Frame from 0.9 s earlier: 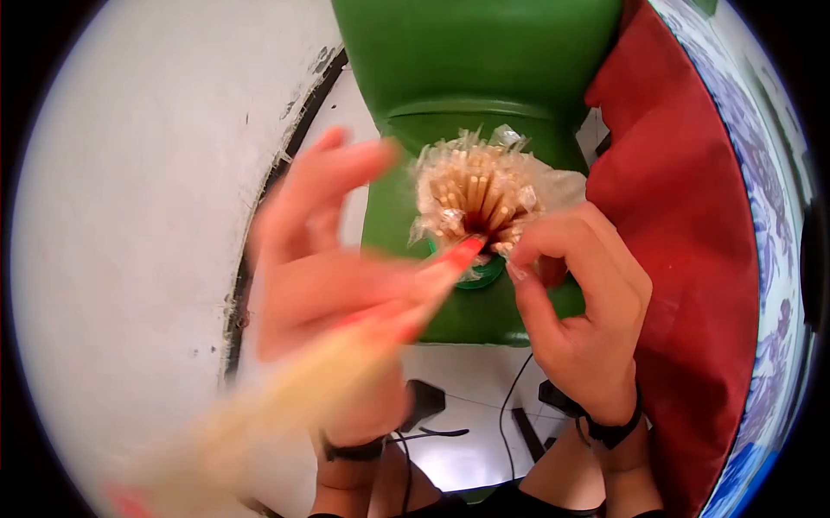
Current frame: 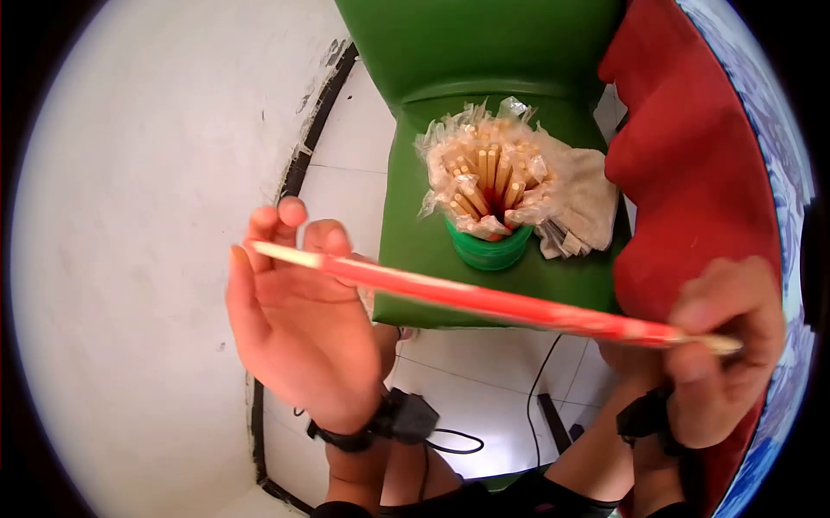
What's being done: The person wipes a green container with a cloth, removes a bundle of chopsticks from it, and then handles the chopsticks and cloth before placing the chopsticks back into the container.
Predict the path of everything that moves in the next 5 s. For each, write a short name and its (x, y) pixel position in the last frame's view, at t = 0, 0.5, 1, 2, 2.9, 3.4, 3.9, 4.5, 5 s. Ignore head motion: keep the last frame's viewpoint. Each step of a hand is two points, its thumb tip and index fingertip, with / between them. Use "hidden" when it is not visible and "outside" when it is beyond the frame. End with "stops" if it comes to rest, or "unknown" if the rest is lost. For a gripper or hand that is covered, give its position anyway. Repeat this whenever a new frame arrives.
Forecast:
green plastic container: (490, 246) (490, 246) (490, 246) (490, 246) (467, 235) (428, 250) (423, 255) (427, 239) (418, 264)
bundle of wrapped chopsticks: (486, 177) (486, 177) (486, 177) (486, 177) (428, 193) (319, 236) (327, 232) (327, 219) (324, 225)
red-wrapped chopstick pair: (499, 302) (643, 287) (577, 247) hidden hidden hidden hidden hidden hidden
left hand: (231, 259)/(276, 217) (436, 222)/(415, 132) (473, 240)/(489, 167) (554, 160)/(534, 93) (486, 233)/(395, 141) (313, 232)/(326, 207) (323, 222)/(357, 206) (314, 219)/(351, 196) (319, 217)/(348, 208)
right hand: (672, 381)/(686, 317) (763, 396)/(773, 312) (571, 274)/(596, 224) (581, 182)/(586, 155) (488, 276)/(505, 154) (495, 304)/(499, 195) (484, 298)/(491, 202) (479, 298)/(511, 189) (479, 322)/(500, 212)

